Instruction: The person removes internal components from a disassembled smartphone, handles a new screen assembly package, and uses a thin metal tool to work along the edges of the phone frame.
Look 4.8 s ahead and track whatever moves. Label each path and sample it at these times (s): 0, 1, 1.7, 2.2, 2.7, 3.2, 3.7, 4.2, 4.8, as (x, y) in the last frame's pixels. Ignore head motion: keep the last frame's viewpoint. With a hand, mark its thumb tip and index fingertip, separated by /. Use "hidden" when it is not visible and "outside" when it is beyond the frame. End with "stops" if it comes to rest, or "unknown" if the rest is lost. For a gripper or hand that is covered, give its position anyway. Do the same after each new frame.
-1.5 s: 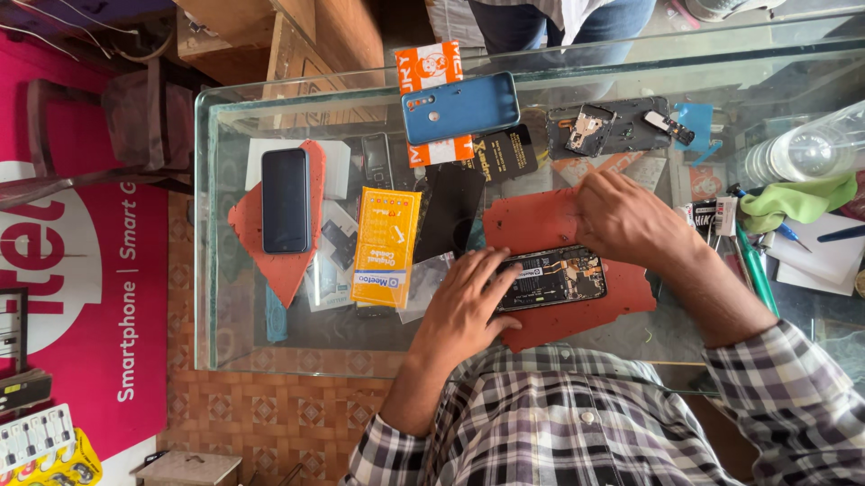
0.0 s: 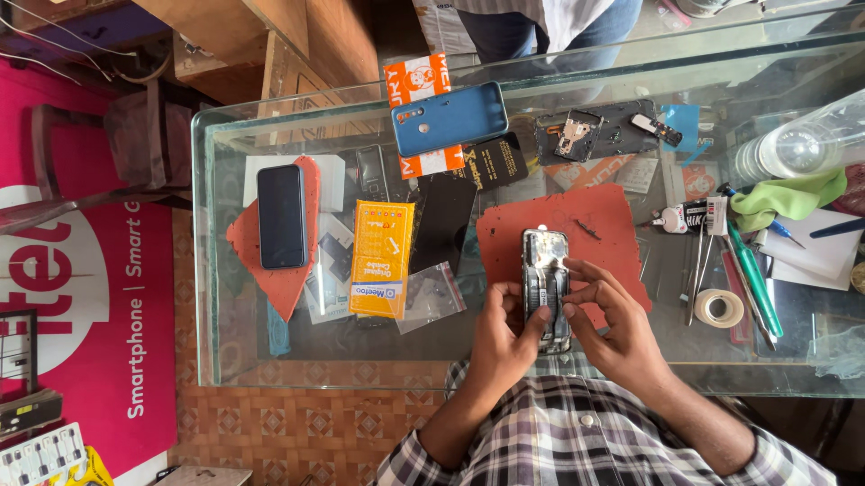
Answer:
disassembled black smartphone: (546, 289) (512, 286) (556, 284) (560, 283) (564, 282) (576, 287) (575, 289) (569, 289) (576, 291)
left hand: (546, 310)/(527, 292) (493, 298)/(487, 296) (533, 284)/(524, 271) (534, 287)/(524, 272) (539, 286)/(527, 271) (558, 294)/(548, 274) (562, 300)/(555, 275) (561, 300)/(555, 276) (567, 301)/(559, 281)
right hand: (569, 311)/(570, 303) (563, 325)/(540, 284) (604, 303)/(585, 274) (606, 259)/(600, 248) (634, 247)/(630, 239) (634, 279)/(630, 260) (576, 307)/(574, 291) (581, 306)/(569, 288) (577, 304)/(580, 291)

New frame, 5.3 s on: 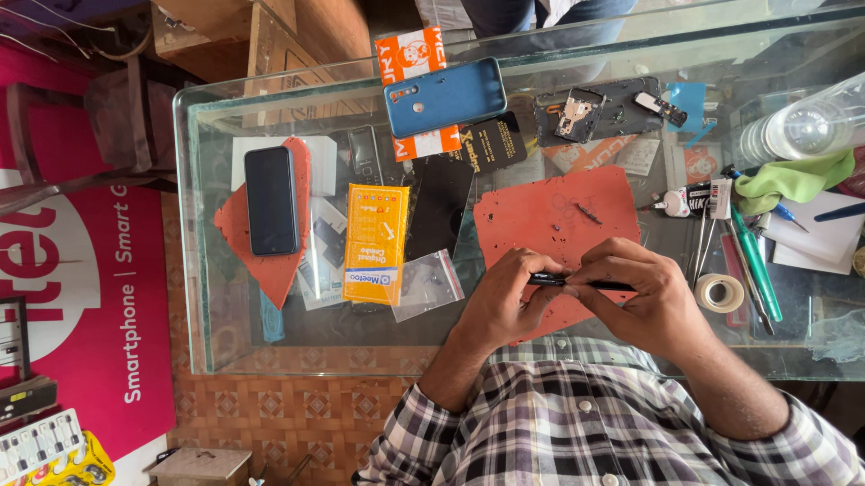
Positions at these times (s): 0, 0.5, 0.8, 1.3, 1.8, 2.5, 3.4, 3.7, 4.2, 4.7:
left hand: (563, 290)/(556, 271) (563, 289)/(557, 269) (554, 281)/(549, 269) (543, 279)/(539, 272) (544, 280)/(542, 273) (565, 290)/(561, 284) (565, 289)/(561, 281) (566, 287)/(566, 276) stops
right hand: (576, 294)/(573, 281) (578, 301)/(577, 288) (592, 295)/(580, 272) (587, 233)/(581, 220) (567, 231)/(570, 219) (610, 293)/(606, 279) (619, 289)/(615, 279) (601, 292)/(602, 273) (592, 300)/(598, 271) (597, 299)/(591, 285)

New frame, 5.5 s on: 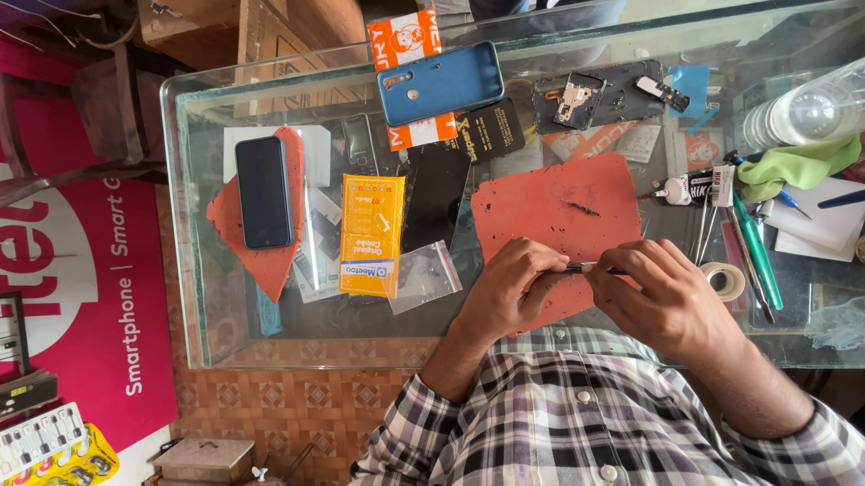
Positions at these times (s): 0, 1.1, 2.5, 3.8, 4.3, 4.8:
right hand: (599, 295)/(598, 279) (588, 287)/(577, 268) (588, 292)/(580, 273) (630, 269)/(625, 260) (621, 274)/(610, 267) (615, 281)/(607, 264)

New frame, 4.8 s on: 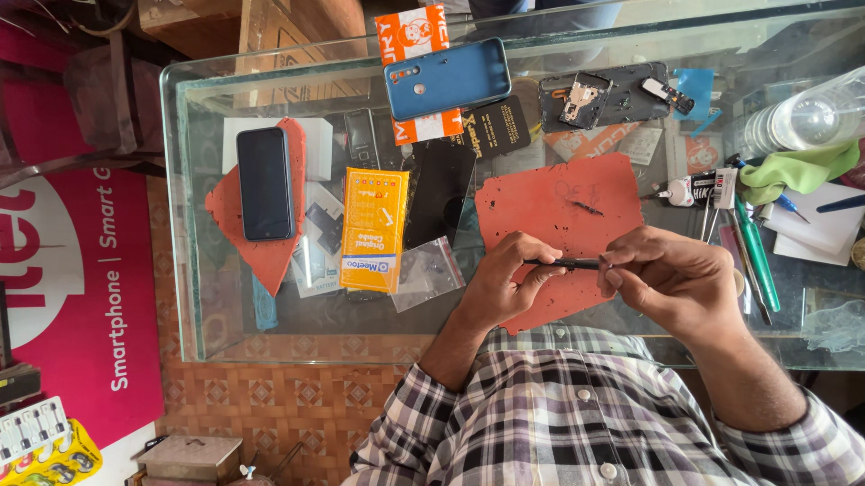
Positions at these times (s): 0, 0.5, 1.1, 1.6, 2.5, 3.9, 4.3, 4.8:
thin dark metal strip: (585, 207) (585, 207) (585, 207) (585, 207) (585, 207) (585, 207) (585, 207) (594, 251)
left hand: (556, 270)/(550, 256) (555, 268)/(549, 257) (566, 270)/(564, 257) (579, 278)/(580, 264) (576, 277)/(577, 263) (562, 283)/(547, 269) (561, 293)/(544, 269) (560, 298)/(553, 263)
right hand: (619, 278)/(612, 261) (632, 290)/(623, 277) (605, 273)/(610, 262) (613, 285)/(614, 274) (605, 290)/(605, 275) (624, 216)/(620, 207) (599, 216)/(607, 210) (617, 269)/(619, 254)

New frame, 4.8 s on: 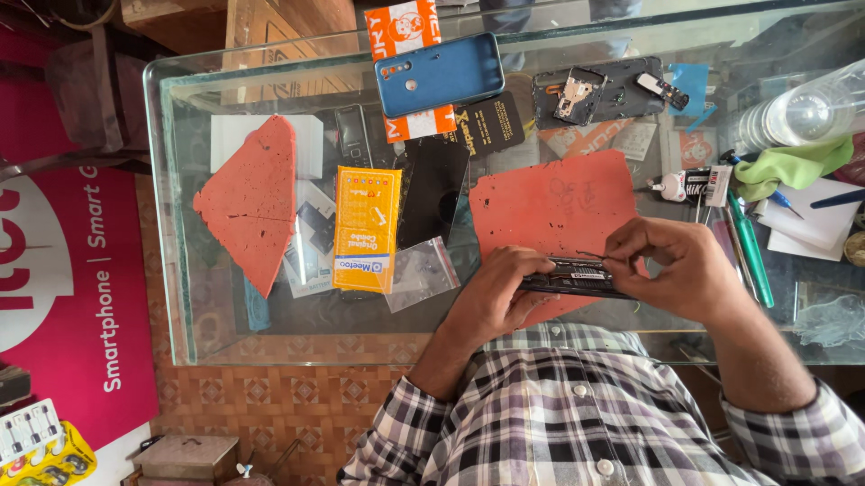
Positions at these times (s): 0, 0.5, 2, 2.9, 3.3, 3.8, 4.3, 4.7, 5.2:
disassembled black smartphone: (574, 277) (584, 277) (556, 243) (565, 245) (568, 250) (572, 250) (570, 252) (568, 252) (562, 252)
thin dark metal strip: (589, 254) (638, 267) hidden hidden (582, 279) (585, 277) (576, 280) (582, 286) (575, 301)
left hand: (555, 301)/(548, 265) (542, 292)/(547, 273) (535, 275)/(529, 257) (554, 282)/(539, 239) (551, 285)/(543, 236) (551, 291)/(547, 234) (550, 302)/(538, 233) (545, 288)/(538, 237) (555, 315)/(549, 290)
right hand: (612, 270)/(614, 255) (666, 277)/(651, 266) (594, 280)/(602, 254) (582, 286)/(591, 265) (594, 288)/(590, 273) (600, 288)/(594, 275) (594, 290)/(587, 278) (595, 299)/(583, 287) (592, 310)/(594, 301)

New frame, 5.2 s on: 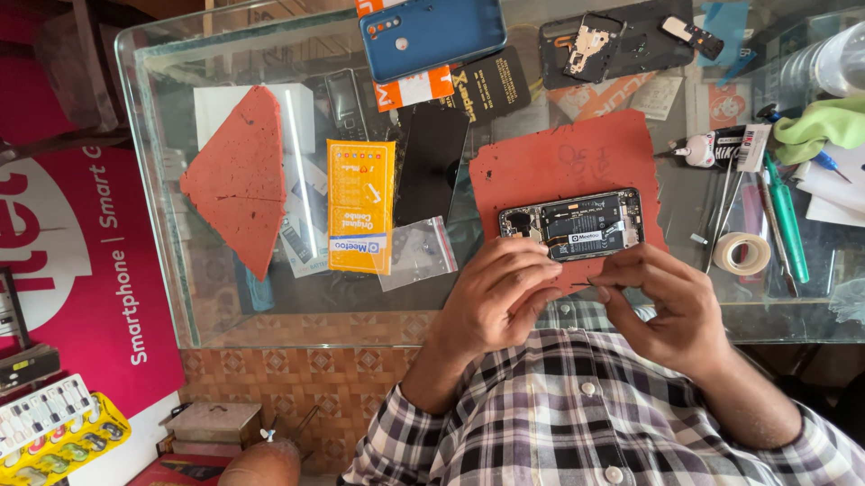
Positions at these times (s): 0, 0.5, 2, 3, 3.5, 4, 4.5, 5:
left hand: (560, 296)/(554, 270) (563, 300)/(556, 291) (531, 272)/(510, 225) (534, 272)/(513, 221) (536, 266)/(518, 222) stops
right hand: (603, 290)/(604, 279) (603, 297)/(590, 283) (574, 269)/(553, 260) (576, 274)/(549, 265) (576, 275)/(546, 264) (569, 278)/(548, 268) (585, 272)/(579, 265) (578, 278)/(565, 264)

